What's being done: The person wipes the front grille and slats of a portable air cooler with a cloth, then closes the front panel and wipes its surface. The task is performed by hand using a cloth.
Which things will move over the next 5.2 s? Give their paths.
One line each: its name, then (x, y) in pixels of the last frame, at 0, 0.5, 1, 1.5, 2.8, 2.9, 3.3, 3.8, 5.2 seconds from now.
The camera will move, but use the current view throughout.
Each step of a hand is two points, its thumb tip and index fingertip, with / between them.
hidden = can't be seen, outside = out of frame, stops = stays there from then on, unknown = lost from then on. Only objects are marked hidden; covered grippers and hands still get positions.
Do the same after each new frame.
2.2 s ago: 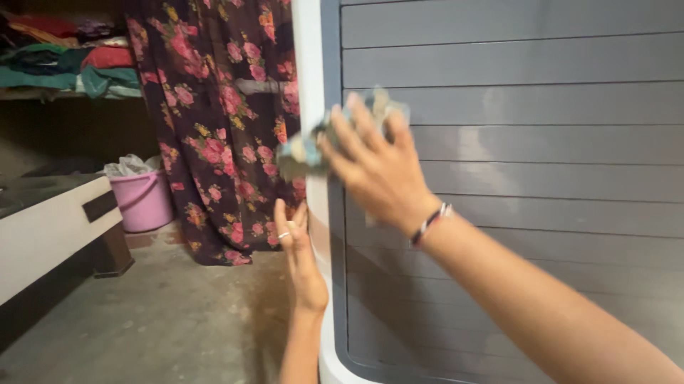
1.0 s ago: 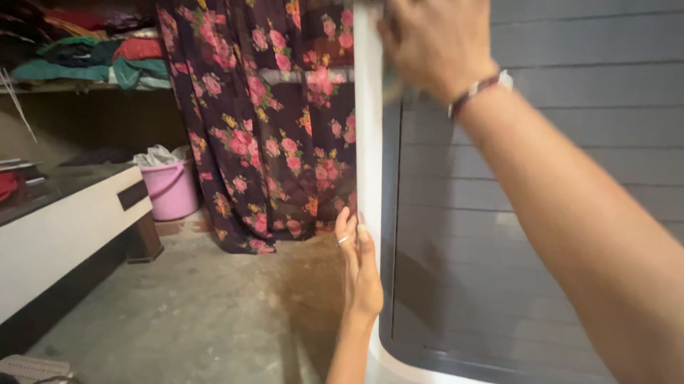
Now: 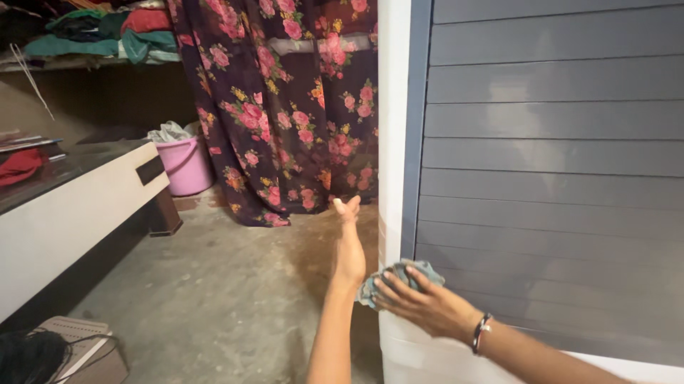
blue-green and beige cloth: (399, 282) (450, 52) (450, 269) (464, 69) outside outside (477, 66) outside outside
left hand: (338, 208)/(353, 196) (350, 200)/(359, 175) (421, 201)/(412, 161) (448, 199)/(423, 159) (490, 211)/(443, 171) (493, 211)/(444, 171) (502, 207)/(450, 171) (529, 195)/(458, 161) (624, 164)/(584, 114)
right hand: (407, 314)/(373, 289) (416, 112)/(421, 64) (432, 313)/(405, 285) (421, 123)/(438, 68) (619, 124)/(681, 72) (682, 100)/outside (441, 121)/(451, 62) outside outside

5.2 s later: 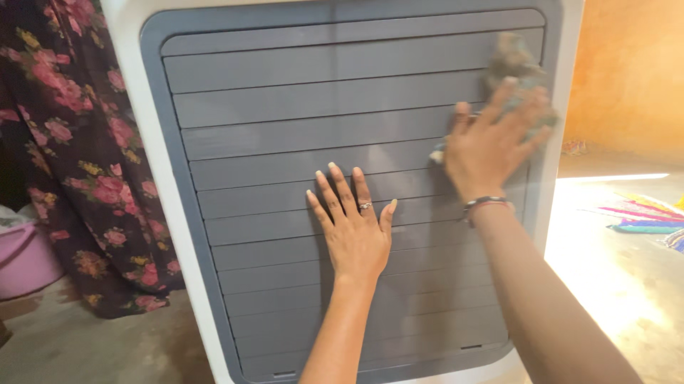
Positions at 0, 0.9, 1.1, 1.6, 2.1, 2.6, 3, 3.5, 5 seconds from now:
blue-green and beige cloth: (511, 91) (425, 112) (503, 89) (375, 71) (503, 152) (332, 213) (431, 217) (451, 211) (401, 229)
left hand: (394, 201)/(353, 166) (394, 206)/(358, 168) (392, 206)/(356, 169) (388, 206)/(362, 171) (387, 211)/(362, 173) (335, 270)/(311, 230) (347, 271)/(321, 232) (342, 271)/(321, 234) (334, 277)/(319, 237)
right hand: (458, 106)/(506, 75) (392, 157)/(406, 108) (454, 121)/(486, 77) (373, 117)/(371, 72) (461, 173)/(495, 141) (320, 250)/(323, 212) (399, 234)/(415, 208) (421, 216)/(445, 195) (384, 256)/(397, 223)

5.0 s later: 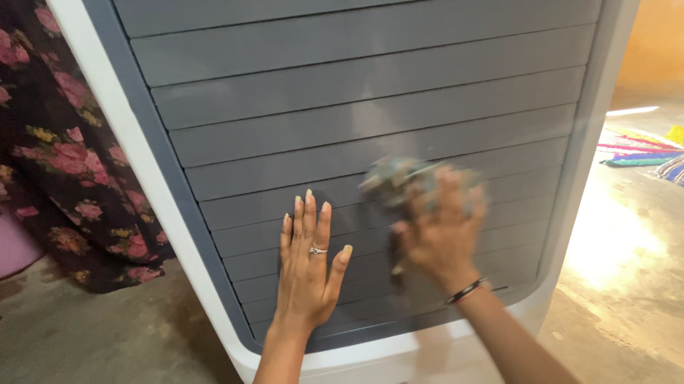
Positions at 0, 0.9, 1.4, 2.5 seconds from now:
blue-green and beige cloth: (419, 187) (393, 238) (535, 231) (495, 257)
left hand: (346, 249)/(324, 203) (349, 275)/(342, 235) (400, 286)/(392, 241) (444, 278)/(437, 240)
right hand: (399, 220)/(415, 181) (372, 280)/(363, 242) (510, 261)/(508, 233) (477, 291)/(488, 251)

